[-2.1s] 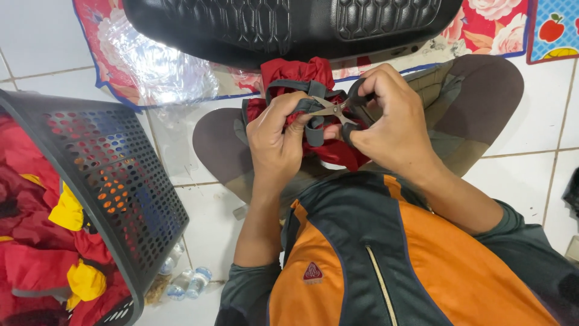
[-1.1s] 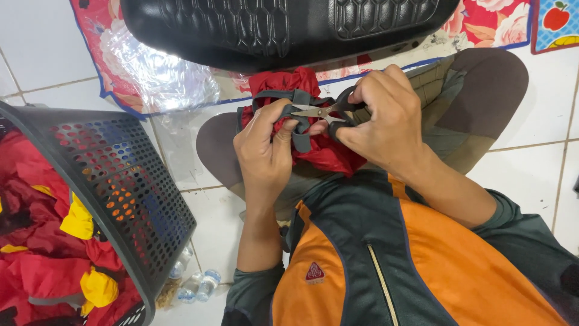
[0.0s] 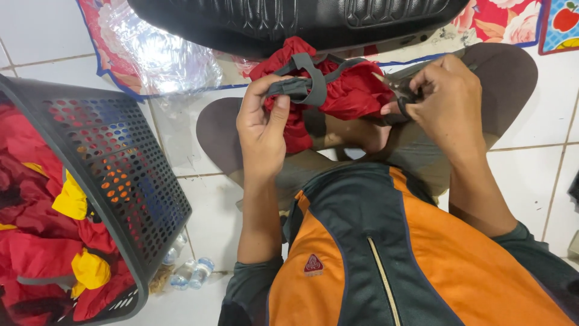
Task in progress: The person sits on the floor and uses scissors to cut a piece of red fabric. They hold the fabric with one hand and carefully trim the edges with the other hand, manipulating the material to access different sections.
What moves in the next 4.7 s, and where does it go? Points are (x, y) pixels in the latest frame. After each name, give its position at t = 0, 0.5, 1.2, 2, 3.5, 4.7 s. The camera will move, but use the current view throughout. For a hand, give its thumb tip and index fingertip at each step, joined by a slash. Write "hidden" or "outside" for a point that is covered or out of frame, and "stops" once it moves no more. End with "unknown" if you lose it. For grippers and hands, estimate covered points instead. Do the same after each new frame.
black-handled scissors: (401, 95) (400, 98) (380, 113) (345, 116) (353, 109) (379, 73)
red fabric piece with gray trim and strap: (318, 89) (317, 87) (312, 95) (310, 97) (303, 88) (311, 102)
left hand: (288, 99)/(283, 80) (297, 115)/(293, 99) (295, 115)/(298, 99) (298, 108)/(308, 84) (324, 101)/(316, 85) (323, 111)/(319, 90)
right hand: (387, 107)/(416, 93) (368, 127)/(418, 73) (331, 119)/(373, 70) (329, 101)/(355, 93) (343, 92)/(372, 87) (342, 87)/(374, 54)

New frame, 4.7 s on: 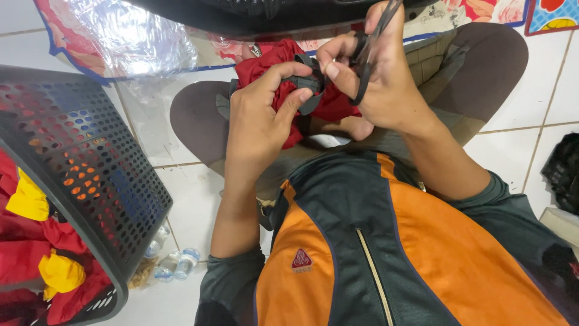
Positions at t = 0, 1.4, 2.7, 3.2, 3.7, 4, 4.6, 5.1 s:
black-handled scissors: (369, 53) (384, 69) (338, 74) (323, 81) (318, 82) (316, 84) (324, 74) (320, 86)
red fabric piece with gray trim and strap: (294, 86) (303, 98) (308, 66) (310, 58) (314, 50) (313, 50) (305, 63) (300, 67)
left hand: (307, 96)/(303, 72) (301, 101)/(302, 92) (294, 76)/(289, 70) (300, 86)/(293, 84) (305, 86)/(299, 91) (303, 85)/(297, 92) (293, 90)/(286, 93) (284, 83)/(279, 82)
right hand: (329, 69)/(365, 31) (371, 106)/(391, 53) (325, 104)/(380, 39) (309, 108)/(363, 42) (318, 100)/(360, 42) (328, 99)/(355, 45) (312, 102)/(362, 40) (341, 104)/(345, 32)

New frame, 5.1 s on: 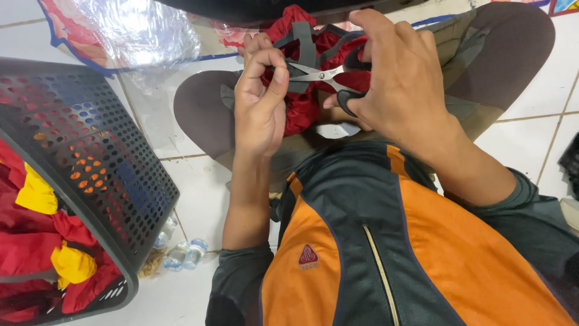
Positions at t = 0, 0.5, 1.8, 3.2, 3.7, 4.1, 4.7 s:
black-handled scissors: (327, 76) (330, 75) (331, 79) (369, 84) (353, 100) (357, 98) (409, 60)
red fabric piece with gray trim and strap: (306, 56) (311, 65) (306, 66) (318, 45) (293, 41) (281, 41) (296, 54)
left hand: (289, 73)/(284, 72) (297, 77)/(293, 70) (273, 60)/(268, 52) (303, 79)/(288, 68) (288, 94)/(296, 76) (301, 81)/(307, 81) (284, 88)/(286, 79)
right hand: (349, 95)/(354, 16) (366, 82)/(342, 5) (319, 98)/(329, 26) (335, 91)/(366, 51) (317, 103)/(353, 55) (328, 93)/(374, 54) (338, 74)/(399, 30)

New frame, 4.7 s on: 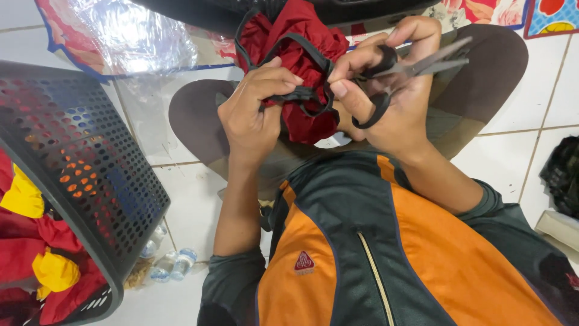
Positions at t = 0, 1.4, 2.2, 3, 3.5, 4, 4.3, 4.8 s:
black-handled scissors: (403, 74) (393, 69) (360, 133) (404, 80) (370, 113) (385, 114) (372, 109) (386, 114)
red fabric piece with gray trim and strap: (299, 65) (304, 70) (272, 59) (306, 77) (279, 70) (309, 94) (288, 77) (308, 92)
left hand: (285, 97)/(288, 88) (275, 101)/(277, 93) (303, 109)/(302, 111) (291, 104)/(280, 101) (300, 107)/(302, 105) (301, 113)/(293, 100) stops
right hand: (337, 85)/(394, 47) (337, 87)/(381, 52) (315, 110)/(350, 91) (330, 98)/(381, 55) (320, 103)/(363, 79) (318, 116)/(368, 71) (322, 103)/(364, 82) (314, 121)/(366, 70)

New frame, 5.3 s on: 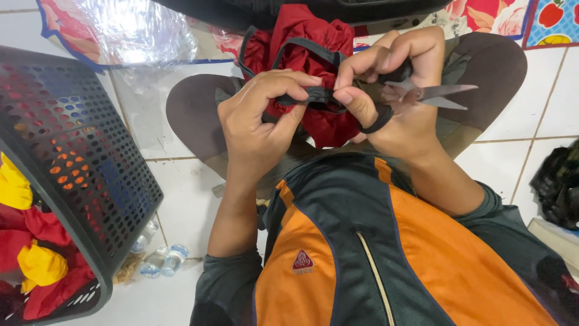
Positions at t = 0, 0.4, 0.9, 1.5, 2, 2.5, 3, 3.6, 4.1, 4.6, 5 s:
black-handled scissors: (409, 95) (384, 117) (380, 102) (398, 67) (402, 117) (405, 93) (356, 100) (346, 100) (339, 100) (336, 102) (334, 98)
red fabric piece with gray trim and strap: (309, 65) (284, 60) (321, 79) (302, 74) (276, 66) (304, 91) (290, 59) (291, 69) (293, 73) (299, 72) (298, 70)
left hand: (307, 103)/(301, 95) (311, 102)/(308, 103) (315, 100)/(315, 77) (302, 96)/(296, 68) (287, 90)/(280, 80) (287, 91)/(274, 79) (296, 92)/(291, 84) (298, 97)/(296, 84) (297, 100)/(291, 88) (295, 96)/(286, 95) (290, 96)/(283, 87)
right hand: (337, 90)/(394, 61) (327, 99)/(378, 75) (326, 94)/(376, 72) (336, 90)/(381, 49) (382, 148)/(401, 103) (379, 121)/(432, 75) (377, 114)/(389, 79) (344, 110)/(383, 85) (355, 117)/(369, 90) (351, 106)/(369, 97) (353, 101)/(367, 94)

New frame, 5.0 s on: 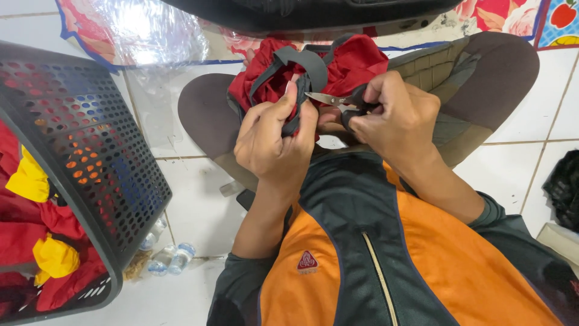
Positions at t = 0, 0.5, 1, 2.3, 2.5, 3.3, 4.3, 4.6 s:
black-handled scissors: (341, 101) (431, 73) (361, 75) (419, 70) (382, 85) (401, 101) (377, 136) (404, 108)
red fabric piece with gray trim and strap: (306, 74) (325, 78) (318, 93) (320, 82) (311, 76) (338, 99) (261, 107) (279, 88)
left hand: (297, 99)/(291, 91) (314, 88)/(300, 62) (304, 78)/(300, 87) (308, 84)/(311, 80) (314, 92)/(314, 81) (330, 109)/(332, 100) (283, 129)/(266, 105) (312, 125)/(292, 88)
right hand: (360, 104)/(373, 98) (389, 131)/(439, 40) (330, 99)/(367, 49) (364, 65)/(424, 31) (338, 96)/(395, 50) (348, 108)/(398, 80) (329, 125)/(371, 106) (350, 105)/(395, 82)

